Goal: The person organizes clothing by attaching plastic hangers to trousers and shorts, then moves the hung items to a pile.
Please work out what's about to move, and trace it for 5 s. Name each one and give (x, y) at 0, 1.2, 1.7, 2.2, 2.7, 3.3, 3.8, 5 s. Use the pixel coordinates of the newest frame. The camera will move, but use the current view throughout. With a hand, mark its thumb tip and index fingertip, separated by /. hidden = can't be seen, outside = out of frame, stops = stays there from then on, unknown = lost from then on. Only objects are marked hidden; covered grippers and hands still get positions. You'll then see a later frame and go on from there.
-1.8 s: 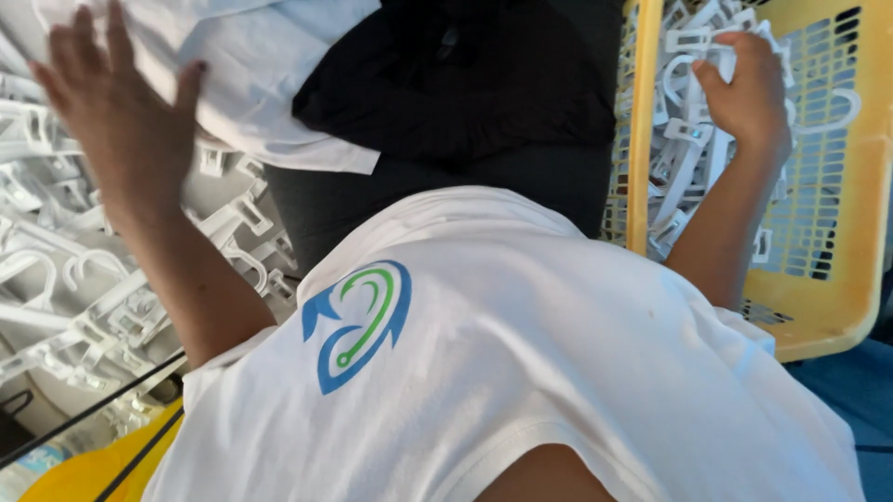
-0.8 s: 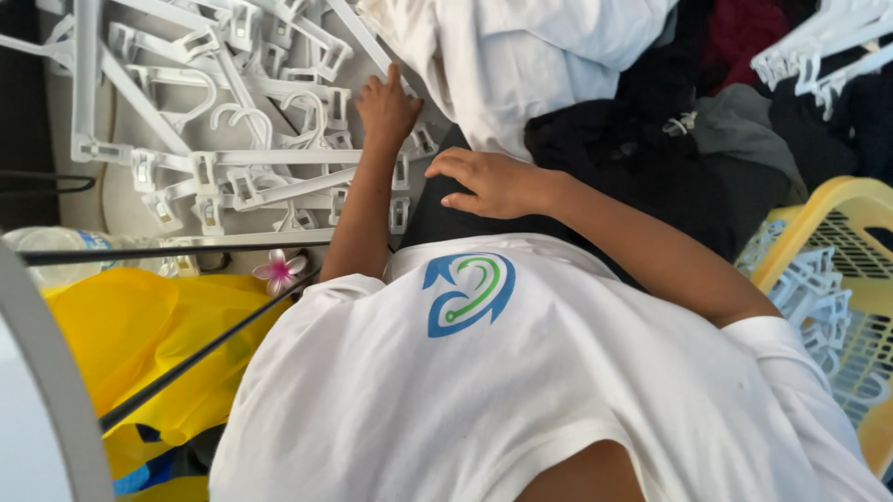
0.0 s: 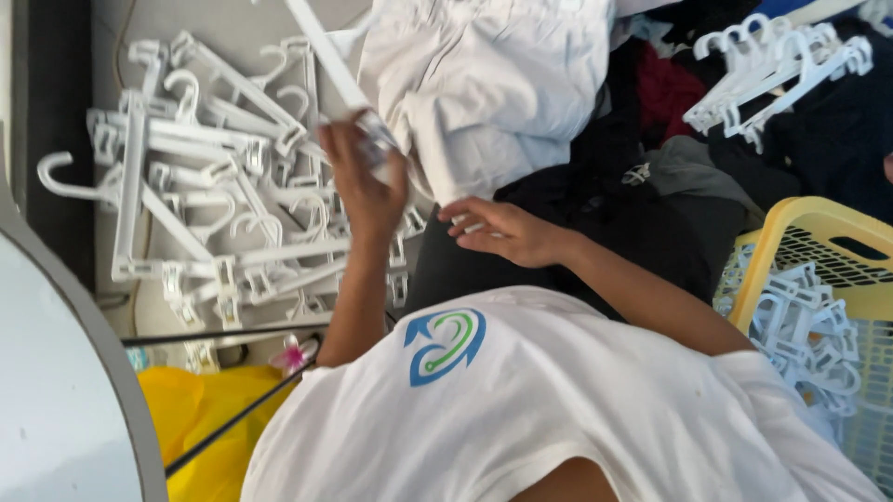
white plastic clip hanger: (324, 49) (615, 187) (616, 181) (612, 205) (606, 214) (601, 210) (597, 205) (600, 196)
black shorts: (579, 209) (579, 209) (579, 209) (579, 209) (578, 258) (576, 255) (572, 255) (571, 238)
left hand: (394, 155)/(374, 118) (560, 171)/(558, 172) (556, 165)/(557, 175) (565, 181)/(550, 196) (540, 191)/(521, 197) (523, 216)/(521, 183) (528, 203)/(529, 195) (566, 176)/(562, 172)
right hand: (466, 237)/(444, 214) (726, 221)/(738, 222) unknown

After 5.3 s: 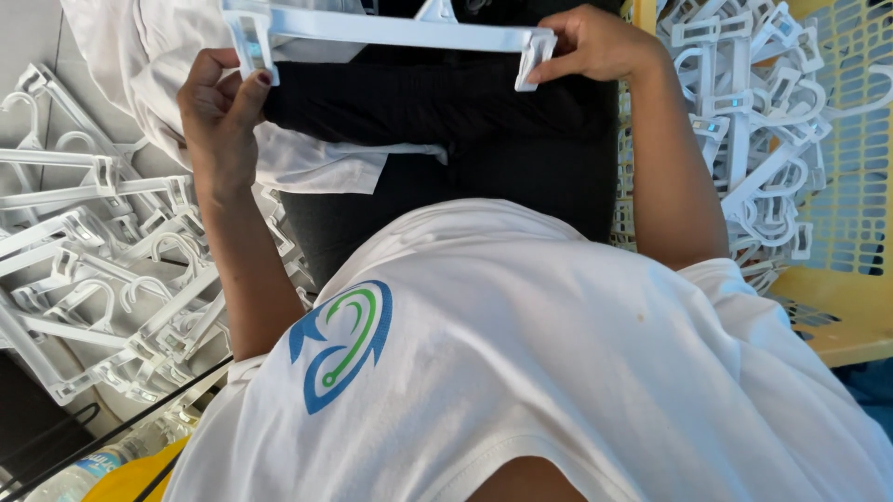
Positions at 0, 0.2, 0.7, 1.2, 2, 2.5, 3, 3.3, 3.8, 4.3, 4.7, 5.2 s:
white plastic clip hanger: (396, 31) (395, 19) (406, 9) outside (410, 5) (416, 12) (426, 9) (450, 28) (515, 78) (553, 64) (559, 70) (561, 72)
black shorts: (419, 100) (417, 93) (426, 88) (426, 77) (422, 90) (431, 89) (434, 89) (443, 95) (413, 62) (395, 68) stops
left hand: (261, 72)/(247, 70) (263, 73)/(254, 72) (279, 91)/(262, 61) (279, 89)/(267, 59) (281, 76)/(264, 56) (293, 81)/(274, 63) (309, 76)/(290, 56) (335, 87)/(317, 64) (392, 121)/(382, 93) (387, 117)/(389, 94) (397, 118)/(399, 99) (388, 117)/(400, 105)
right hand: (532, 82)/(524, 59) (539, 51)/(522, 25) (560, 11)/outside outside (564, 21)/outside (565, 30)/outside (557, 11)/(551, 4) outside (431, 133)/(420, 89) (470, 80)/(454, 67) (452, 91)/(445, 83) (447, 95)/(443, 89)

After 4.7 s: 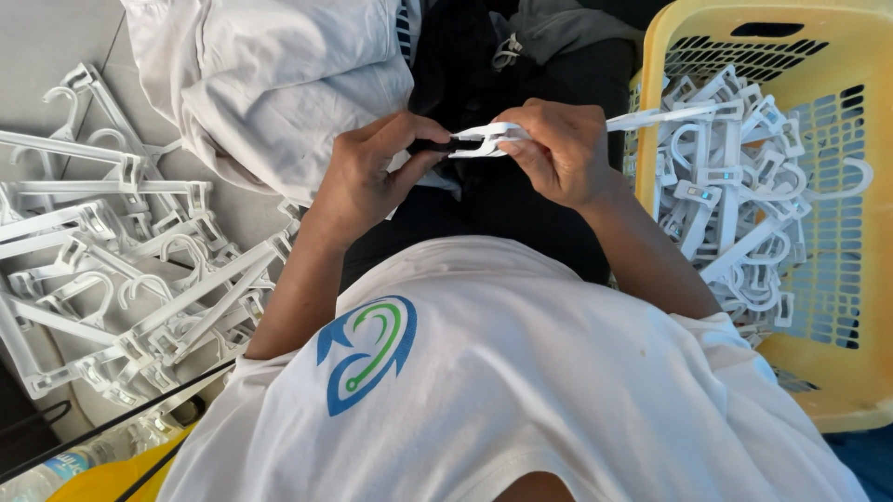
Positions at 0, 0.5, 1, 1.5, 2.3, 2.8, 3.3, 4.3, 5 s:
white plastic clip hanger: (593, 125) (595, 128) (589, 132) (590, 136) (589, 137) (593, 136) (533, 102) (381, 5) (395, 5)
black shorts: (453, 109) (455, 107) (459, 107) (460, 109) (460, 106) (460, 106) (487, 139) (414, 107) (424, 110)
left hand: (444, 150)/(451, 133) (438, 148)/(452, 138) (438, 151)/(445, 136) (443, 147)/(451, 137) (448, 157)/(451, 145) (450, 161)/(452, 147) (451, 138)/(436, 140) (213, 77)/(241, 77) (239, 82)/(267, 85)
right hand: (499, 133)/(490, 125) (494, 135)/(487, 130) (487, 141)/(482, 133) (492, 130)/(479, 135) (487, 137)/(483, 138) (484, 144)/(483, 139) (478, 172)/(492, 115) (544, 74)/(533, 65) (573, 33)/(576, 72)

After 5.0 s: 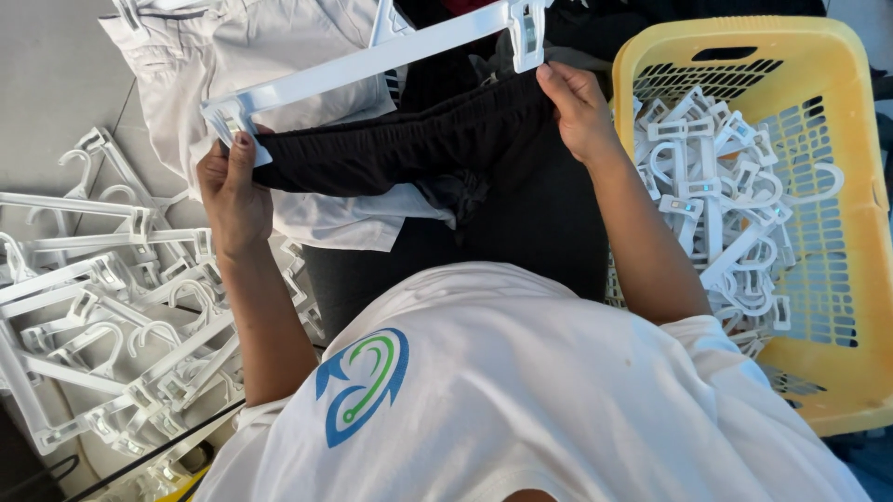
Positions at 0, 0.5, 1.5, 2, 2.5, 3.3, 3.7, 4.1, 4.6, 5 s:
white plastic clip hanger: (380, 57) (377, 60) (403, 80) (398, 85) (406, 83) (407, 87) stops
black shorts: (412, 146) (413, 145) (435, 146) (390, 152) (396, 152) (389, 154) (401, 155) (442, 156) (460, 153) (457, 152)
left hand: (242, 134)/(267, 134) (244, 140)/(269, 138) (374, 108)/(381, 108) (492, 116)/(486, 104) (508, 102)/(492, 103) (501, 105)/(490, 98) (506, 101)/(501, 76) (451, 70)/(487, 6) (487, 81)/(521, 36) (502, 51)/(495, 58)
right hand: (542, 70)/(549, 103) (539, 69)/(523, 80) (509, 92)/(512, 99) (506, 98)/(516, 108) (518, 99)/(514, 98) (525, 108)/(514, 85) (532, 94)/(522, 80) (528, 100)/(519, 97) (536, 93)/(530, 96) (535, 92)/(524, 85)

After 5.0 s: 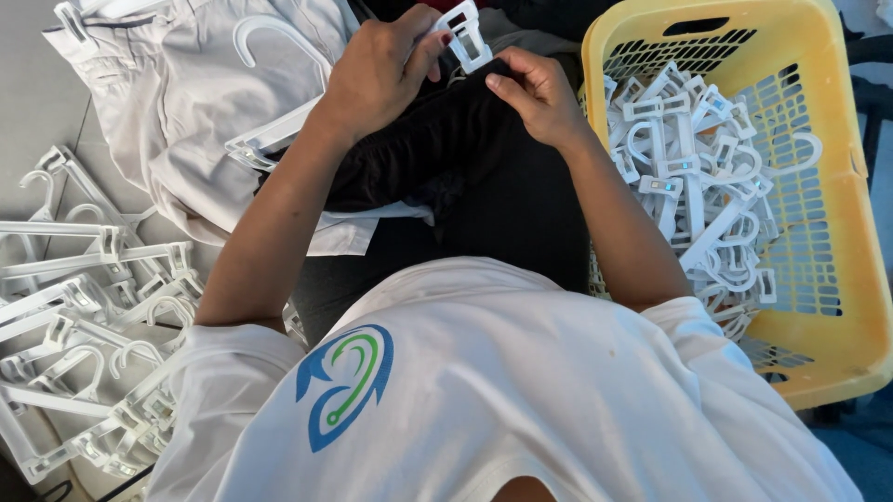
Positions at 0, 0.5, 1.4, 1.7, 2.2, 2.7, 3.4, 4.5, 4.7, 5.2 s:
left hand: (444, 37)/(439, 45) (446, 31)/(433, 40) (443, 30)/(433, 43) (444, 30)/(431, 42) (445, 34)/(441, 13) (447, 22)/(439, 26) (455, 31)/(449, 36) (452, 30)/(445, 32) stops
right hand: (487, 77)/(476, 71) (486, 79)/(478, 79) (495, 68)/(496, 70) (493, 63)/(496, 67) (496, 60)/(496, 61) (491, 57)/(495, 48) (493, 58)/(497, 53) (492, 53)/(490, 44) stops

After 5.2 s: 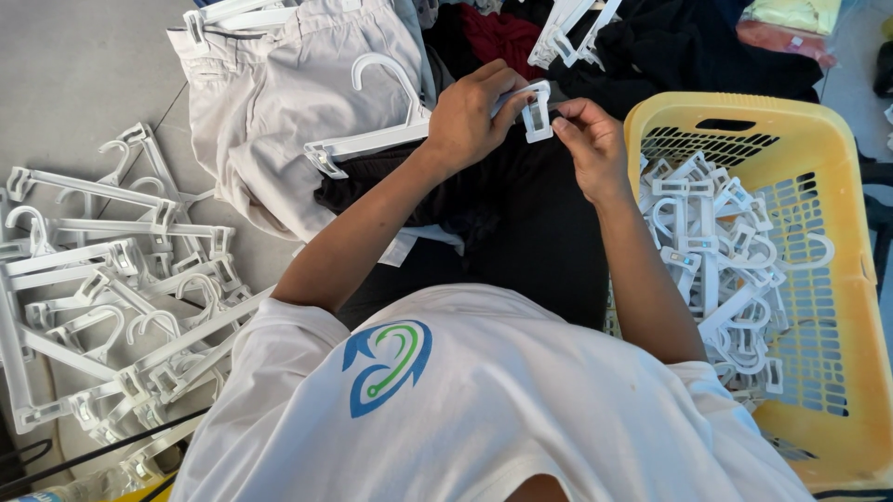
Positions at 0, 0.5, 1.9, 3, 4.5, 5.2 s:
white plastic clip hanger: (427, 125) (426, 126) (429, 133) (448, 105) (676, 37) hidden
black shorts: (460, 188) (461, 187) (432, 188) (440, 169) (504, 138) (222, 153)
left hand: (530, 94)/(521, 93) (530, 96)/(520, 94) (327, 172)/(297, 145) (320, 150)/(301, 126) (375, 273)/(370, 243) (310, 218)/(247, 158)
right hand: (555, 121)/(550, 113) (552, 124)/(554, 114) (521, 138)/(520, 138) (567, 110)/(543, 144) (709, 104)/(670, 90) unknown

